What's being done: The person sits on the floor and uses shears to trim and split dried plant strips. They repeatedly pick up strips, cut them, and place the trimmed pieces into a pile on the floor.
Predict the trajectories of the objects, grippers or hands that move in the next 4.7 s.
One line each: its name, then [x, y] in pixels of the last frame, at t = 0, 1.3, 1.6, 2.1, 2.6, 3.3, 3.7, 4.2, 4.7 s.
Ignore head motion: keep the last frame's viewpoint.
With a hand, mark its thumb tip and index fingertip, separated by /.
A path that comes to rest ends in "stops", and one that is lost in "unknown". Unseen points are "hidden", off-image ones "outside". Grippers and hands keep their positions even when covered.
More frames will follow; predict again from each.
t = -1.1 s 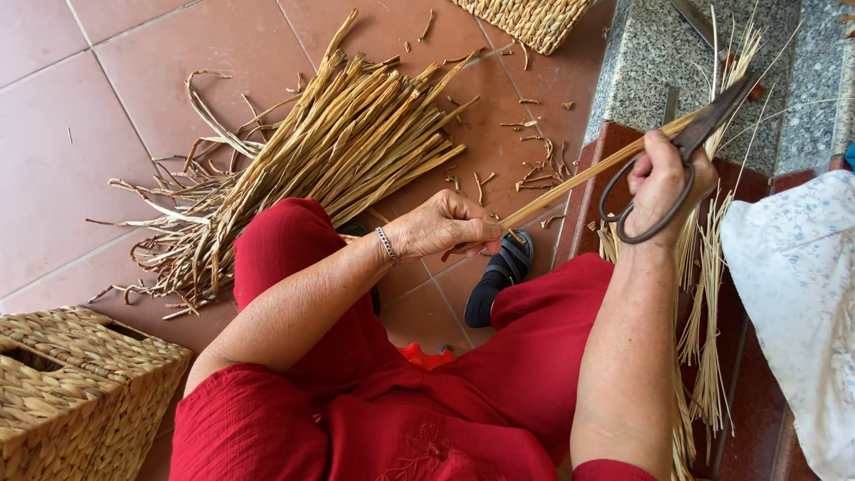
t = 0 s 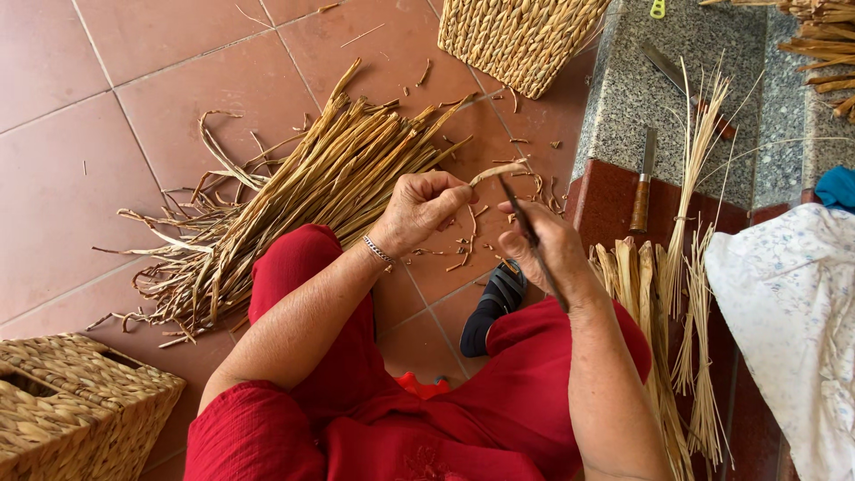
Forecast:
large metal shears: [529, 235] [573, 197] [559, 200] [612, 187] [738, 227] outside [701, 474] [739, 378] [601, 195]
dried plant strip: [492, 172] [555, 177] [539, 179] [568, 197] [703, 240] [658, 459] [664, 457] hidden hidden
left hand: [466, 193]/[471, 203] [482, 270]/[502, 230] [498, 245]/[504, 262] [495, 263]/[482, 287] [472, 267]/[465, 280] [472, 281]/[462, 294] [462, 258]/[449, 268] [387, 248]/[381, 238] [402, 212]/[400, 204]
right hand: [505, 237]/[505, 211] [553, 183]/[540, 192] [537, 189]/[525, 197] [591, 175]/[580, 181] [714, 217]/[694, 230] outside/[658, 466] [691, 450]/[698, 465] [742, 346]/[721, 352] [580, 185]/[566, 188]

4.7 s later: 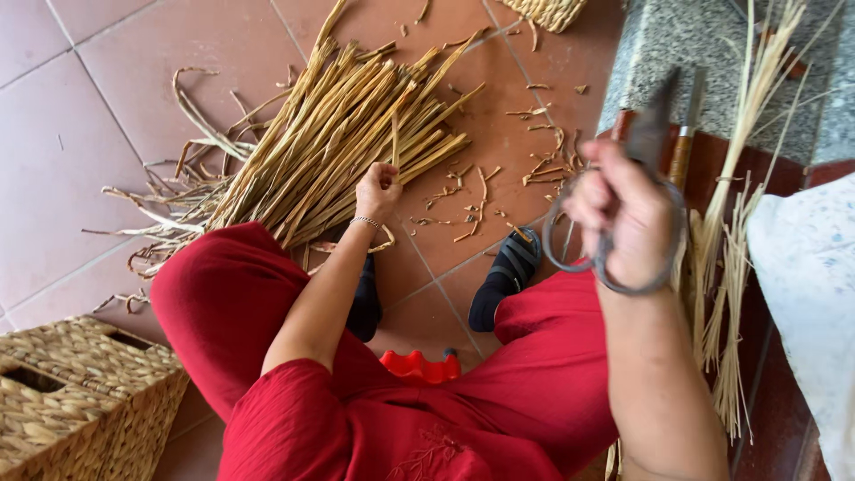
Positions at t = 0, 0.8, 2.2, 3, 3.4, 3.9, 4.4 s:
large metal shears: [639, 167] [558, 159] [477, 196] [644, 133] [761, 137] [512, 225] [528, 208]
dried plant strip: [394, 158] [475, 222] [414, 230] [525, 186] [597, 161] [289, 87] [350, 111]
left hand: [402, 176]/[399, 167] [473, 208]/[482, 179] [440, 148]/[448, 156] [483, 227]/[486, 242] [481, 230]/[484, 230] [323, 93]/[322, 83] [313, 102]/[314, 98]
right hand: [613, 155]/[594, 158] [517, 160]/[520, 163] [473, 189]/[466, 197] [611, 116]/[612, 124] [761, 97]/[736, 113] [531, 218]/[485, 230] [537, 194]/[498, 195]

